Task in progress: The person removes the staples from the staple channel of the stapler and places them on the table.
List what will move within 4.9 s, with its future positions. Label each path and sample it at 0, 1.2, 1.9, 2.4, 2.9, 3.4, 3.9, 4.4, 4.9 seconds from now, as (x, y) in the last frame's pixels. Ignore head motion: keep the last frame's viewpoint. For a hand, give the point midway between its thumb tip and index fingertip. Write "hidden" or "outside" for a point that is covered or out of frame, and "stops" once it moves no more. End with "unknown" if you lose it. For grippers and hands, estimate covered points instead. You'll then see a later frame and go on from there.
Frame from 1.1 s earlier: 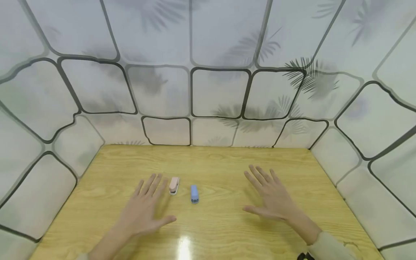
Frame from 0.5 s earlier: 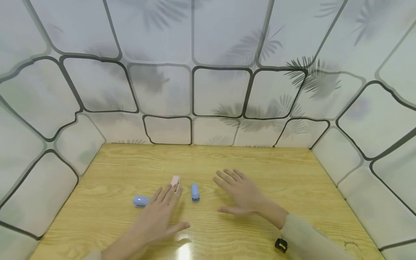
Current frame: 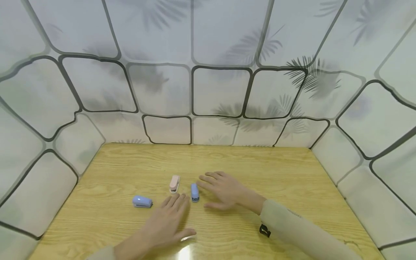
small blue stapler: (195, 192) (201, 195) (217, 195) (229, 193) (236, 192) (237, 192) (238, 191) (239, 190) (241, 190)
left hand: (193, 214) (200, 205) (212, 199) (223, 196) (230, 194) stops
right hand: (200, 193) (203, 194) (220, 193) (232, 193) (240, 192) (239, 191) (236, 193) (238, 190) (245, 188)

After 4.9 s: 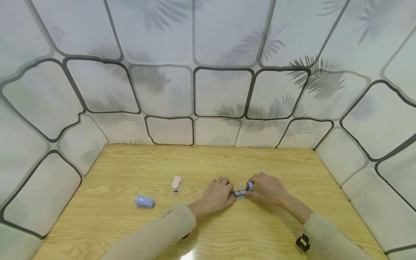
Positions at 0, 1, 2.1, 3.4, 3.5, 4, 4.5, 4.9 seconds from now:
silver staple strip: hidden hidden hidden (241, 194) (241, 193) (245, 189) (255, 195) (252, 201)
right hand: (247, 189) (253, 186) (258, 181) (243, 191) (243, 192) (247, 188) (256, 194) (254, 199)

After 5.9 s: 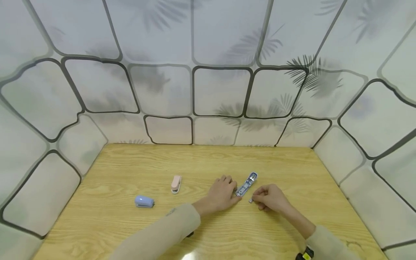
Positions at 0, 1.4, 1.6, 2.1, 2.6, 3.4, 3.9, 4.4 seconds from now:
small pink stapler: (176, 184) (176, 184) (176, 184) (176, 182) (180, 185) (189, 188) (198, 189) (208, 186)
left hand: (237, 194) (173, 185) (173, 186) (173, 188) (178, 189) (185, 190) (193, 193) (203, 190)
right hand: (252, 197) (192, 185) (186, 182) (183, 179) (182, 180) (193, 185) (202, 186) (211, 183)

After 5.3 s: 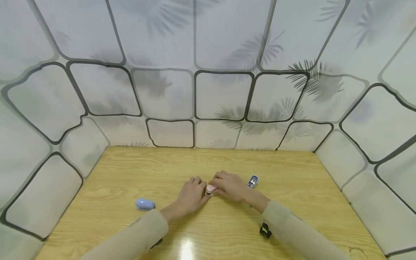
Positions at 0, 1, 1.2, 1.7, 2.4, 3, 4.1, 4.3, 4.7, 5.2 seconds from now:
right hand: (210, 189) (212, 186) (213, 185) (217, 182) (222, 179) (224, 177) (221, 180) (218, 181) (212, 187) (211, 188)

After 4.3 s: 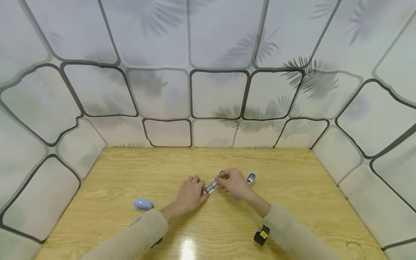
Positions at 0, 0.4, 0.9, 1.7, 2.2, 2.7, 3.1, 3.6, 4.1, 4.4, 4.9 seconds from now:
silver staple strip: hidden hidden (208, 190) (216, 188) (217, 201) (217, 204) stops
left hand: (206, 194) (206, 194) (205, 194) (206, 194) (206, 193) (206, 194) (204, 192) (182, 198) (158, 199) (149, 202) (142, 206)
right hand: (215, 180) (210, 186) (209, 187) (217, 187) (218, 199) (219, 202) (219, 201) (201, 198) (176, 202) (163, 202) (152, 206)

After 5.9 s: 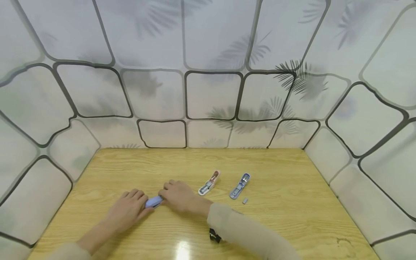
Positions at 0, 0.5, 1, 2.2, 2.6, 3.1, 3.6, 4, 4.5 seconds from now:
small blue stapler: (153, 202) (163, 196) (169, 192) (168, 192) (167, 192) (168, 192) (169, 191) (171, 190) (174, 188)
left hand: (150, 206) (159, 201) (165, 195) (164, 198) stops
right hand: (160, 199) (168, 194) (174, 188) (168, 192) (168, 193) (168, 192) (171, 188) (175, 185) (179, 182)

